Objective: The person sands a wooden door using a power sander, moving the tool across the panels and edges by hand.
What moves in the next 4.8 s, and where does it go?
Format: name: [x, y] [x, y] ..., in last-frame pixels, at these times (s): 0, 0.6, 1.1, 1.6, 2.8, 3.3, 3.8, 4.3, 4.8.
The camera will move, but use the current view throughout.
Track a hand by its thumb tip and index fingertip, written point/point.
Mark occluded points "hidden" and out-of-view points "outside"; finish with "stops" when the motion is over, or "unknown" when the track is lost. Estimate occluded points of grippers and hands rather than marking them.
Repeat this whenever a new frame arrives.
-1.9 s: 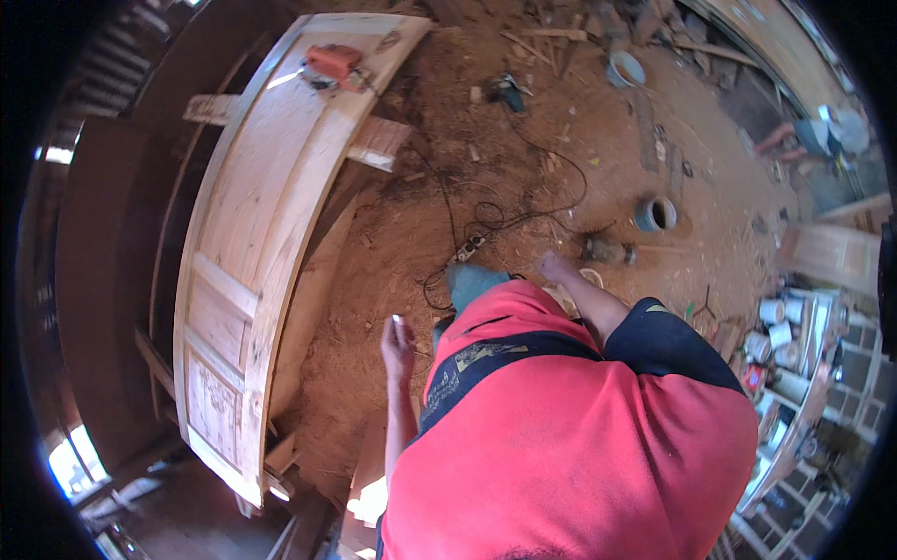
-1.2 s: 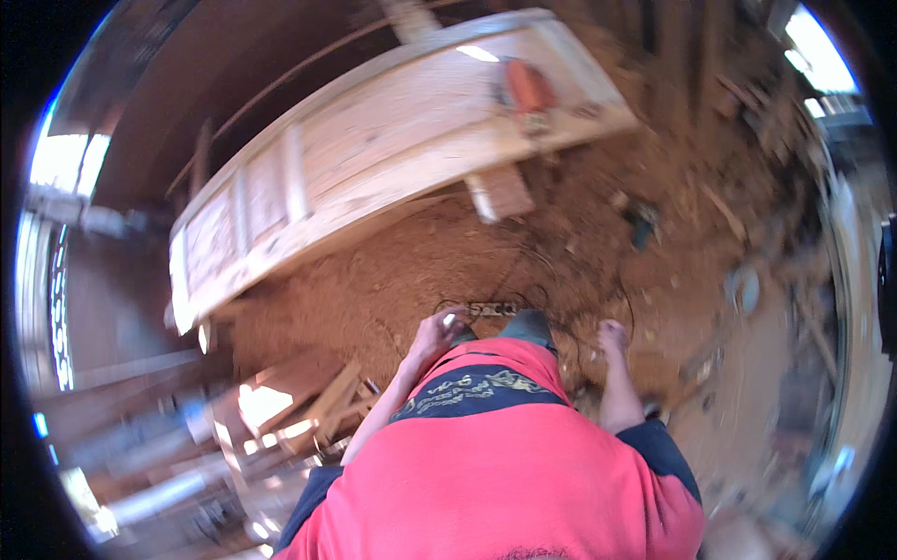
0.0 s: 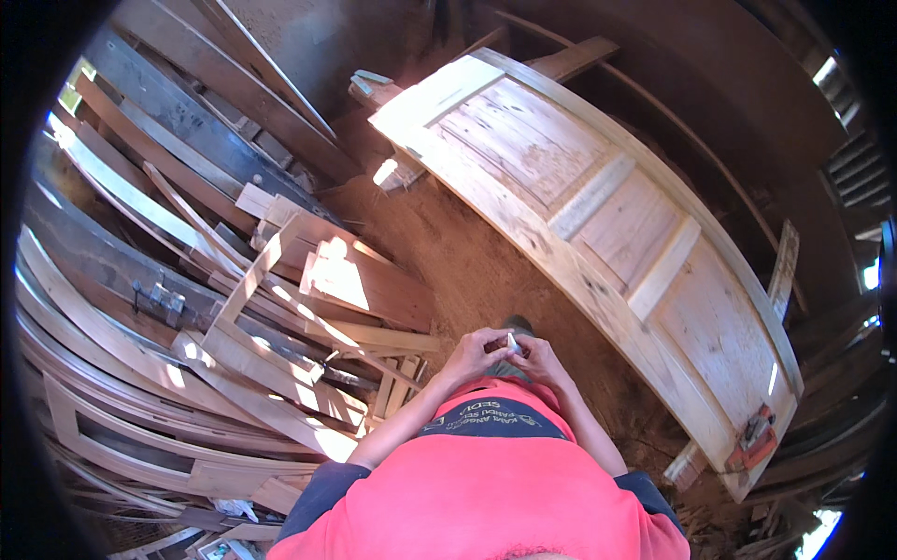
small white glue bottle: [513, 344] [525, 141] [448, 93] [450, 109] [415, 118] [547, 345] [561, 485] [559, 544] [656, 553]
left hand: [510, 349]/[508, 341] [393, 200]/[389, 197] [334, 108]/[334, 108] [349, 94]/[350, 92] [327, 162]/[328, 164] [465, 178]/[469, 182] [622, 346]/[623, 347] [712, 479]/[709, 478] [736, 482]/[739, 480]
right hand: [508, 356]/[508, 344] [515, 141]/[519, 143] [441, 95]/[444, 95] [455, 103]/[455, 105] [414, 122]/[419, 113] [539, 338]/[551, 342] [564, 481]/[557, 484] [568, 539]/[559, 539] [656, 549]/[653, 552]

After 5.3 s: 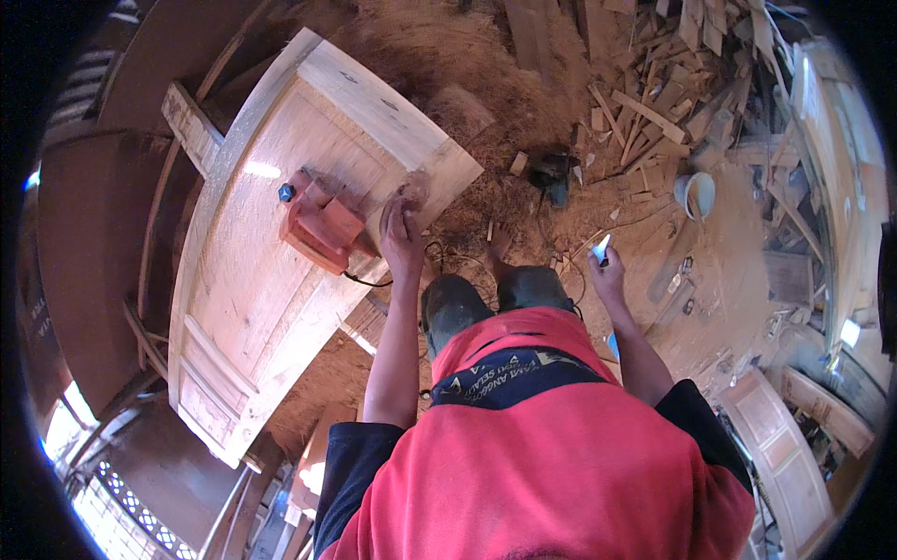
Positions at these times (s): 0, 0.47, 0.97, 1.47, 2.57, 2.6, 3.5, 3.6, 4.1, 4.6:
small white glue bottle: [600, 251] [624, 241] [622, 258] [622, 265] [630, 269] [628, 268] [618, 251] [608, 235] [525, 214] [446, 224]
small white glue bottle cap: hidden hidden hidden hidden hidden hidden hidden hidden [515, 199] [423, 215]
left hand: [408, 214]/[401, 200] [439, 210]/[410, 180] [438, 214]/[410, 181] [437, 212]/[399, 187] [435, 189]/[394, 182] [442, 185]/[402, 175] [479, 170]/[463, 156] [497, 175]/[487, 158] [518, 203]/[543, 203] [425, 220]/[439, 209]
right hand: [591, 253]/[597, 253] [614, 244]/[620, 245] [613, 262]/[620, 260] [611, 268]/[617, 268] [620, 272]/[627, 270] [620, 272]/[627, 270] [607, 255]/[612, 249] [596, 245]/[599, 238] [539, 221]/[515, 201] [446, 237]/[448, 220]

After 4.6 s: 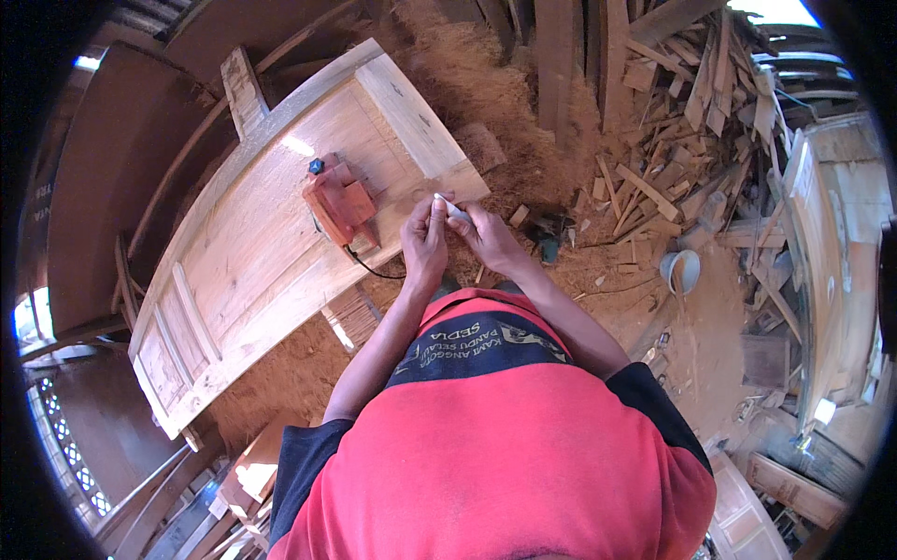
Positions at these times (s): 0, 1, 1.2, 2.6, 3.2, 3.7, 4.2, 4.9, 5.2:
small white glue bottle: [454, 211] [445, 205] [448, 204] [438, 199] [436, 199] [440, 196] [438, 201] [444, 204] [446, 204]
small white glue bottle cap: [437, 197] hidden hidden [371, 260] [378, 259] stops
left hand: [439, 200]/[451, 198] [415, 198]/[413, 191] [418, 198]/[416, 193] [363, 268]/[367, 266] [368, 266]/[373, 265] stops
right hand: [451, 220]/[455, 213] [449, 210]/[453, 198] [451, 210]/[456, 199] [440, 204]/[445, 198] [436, 204]/[442, 197] [439, 201]/[446, 195] [439, 206]/[445, 200] stops

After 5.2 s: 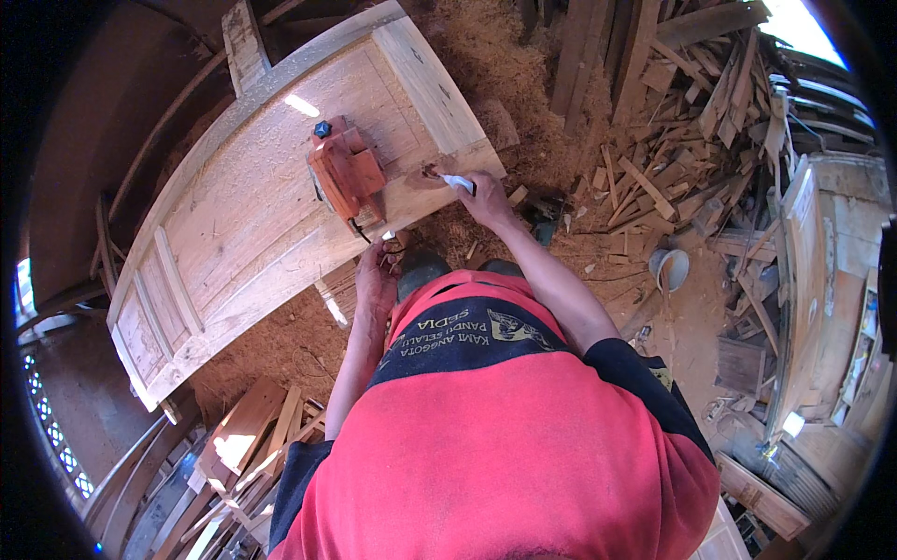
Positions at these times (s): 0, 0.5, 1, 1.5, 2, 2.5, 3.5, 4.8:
small white glue bottle cap: [388, 234] [388, 235] [389, 235] [390, 235] [388, 232] [388, 230] [407, 183] [437, 177]
left hand: [376, 242]/[382, 238] [374, 243]/[381, 239] [376, 243]/[382, 240] [379, 242]/[383, 242] [377, 239]/[382, 238] [377, 238]/[381, 237] [392, 184]/[395, 186] [434, 181]/[439, 178]

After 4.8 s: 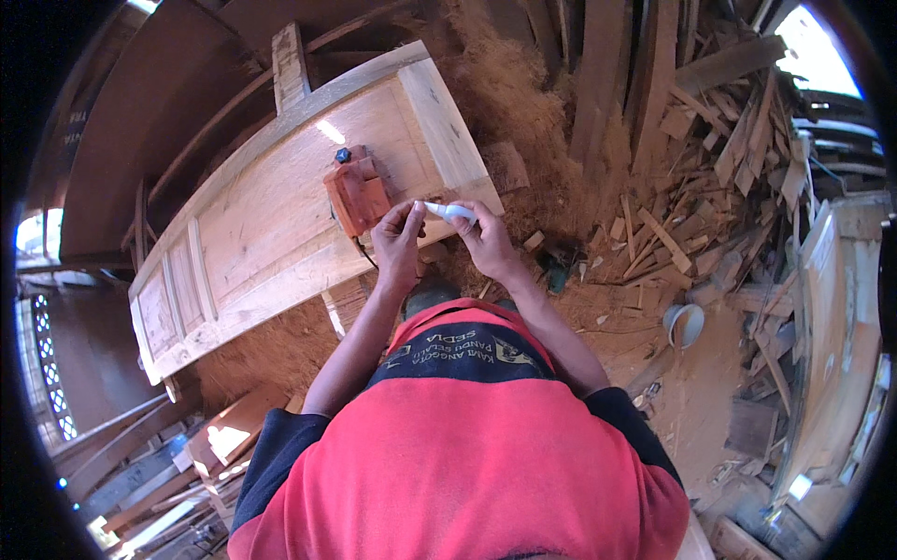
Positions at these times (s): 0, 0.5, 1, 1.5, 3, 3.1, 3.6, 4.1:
small white glue bottle: [454, 213] [361, 229] [249, 207] [249, 209] [400, 475] [394, 466] [497, 544] [483, 545]
left hand: [422, 208]/[429, 207] [369, 234]/[370, 229] [256, 201]/[253, 208] [269, 203]/[267, 203] [463, 282]/[467, 276] [476, 292]/[479, 285] [591, 438]/[601, 439] [586, 480]/[588, 471]
right hand: [454, 217]/[456, 206] [435, 212]/[433, 199] [503, 225]/[503, 226] [473, 233]/[474, 235] [402, 470]/[396, 470] [398, 461]/[390, 463] [498, 543]/[492, 544] [487, 543]/[482, 542]

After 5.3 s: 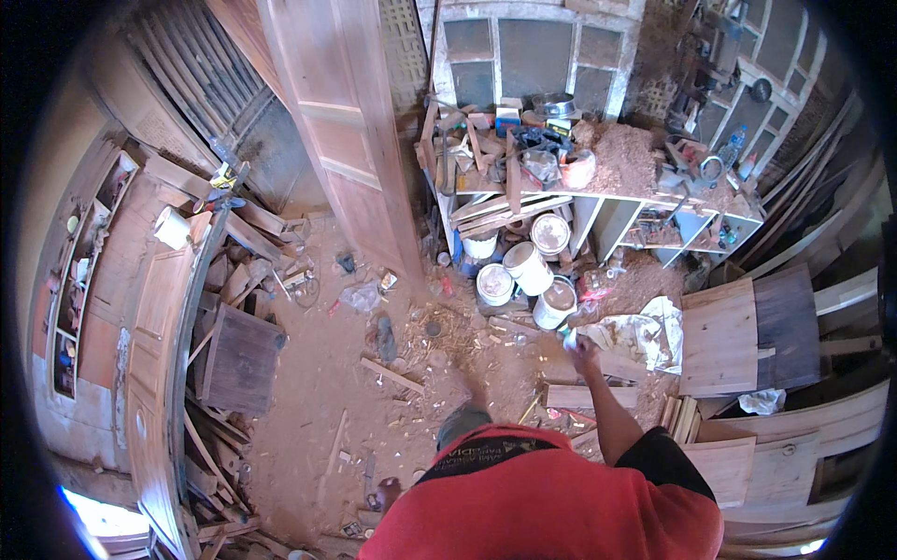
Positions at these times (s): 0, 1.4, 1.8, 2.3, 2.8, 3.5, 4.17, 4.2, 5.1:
small white glue bottle: [570, 340] [496, 201] [524, 199] hidden hidden [495, 209] [489, 200] [488, 198] hidden
left hand: [398, 472]/[394, 473] [362, 335]/[358, 332] [340, 185]/[340, 190] [283, 115]/[290, 119] [289, 132]/[293, 136] [328, 281]/[328, 286] [358, 283]/[363, 294] [357, 288]/[363, 298] [390, 335]/[390, 340]
right hand: [567, 347]/[574, 343] [487, 200]/[498, 206] [515, 203]/[526, 196] [468, 296]/[474, 297] [452, 244]/[460, 250] [491, 204]/[501, 214] [485, 200]/[493, 202] [484, 199]/[491, 202] [471, 279]/[478, 279]

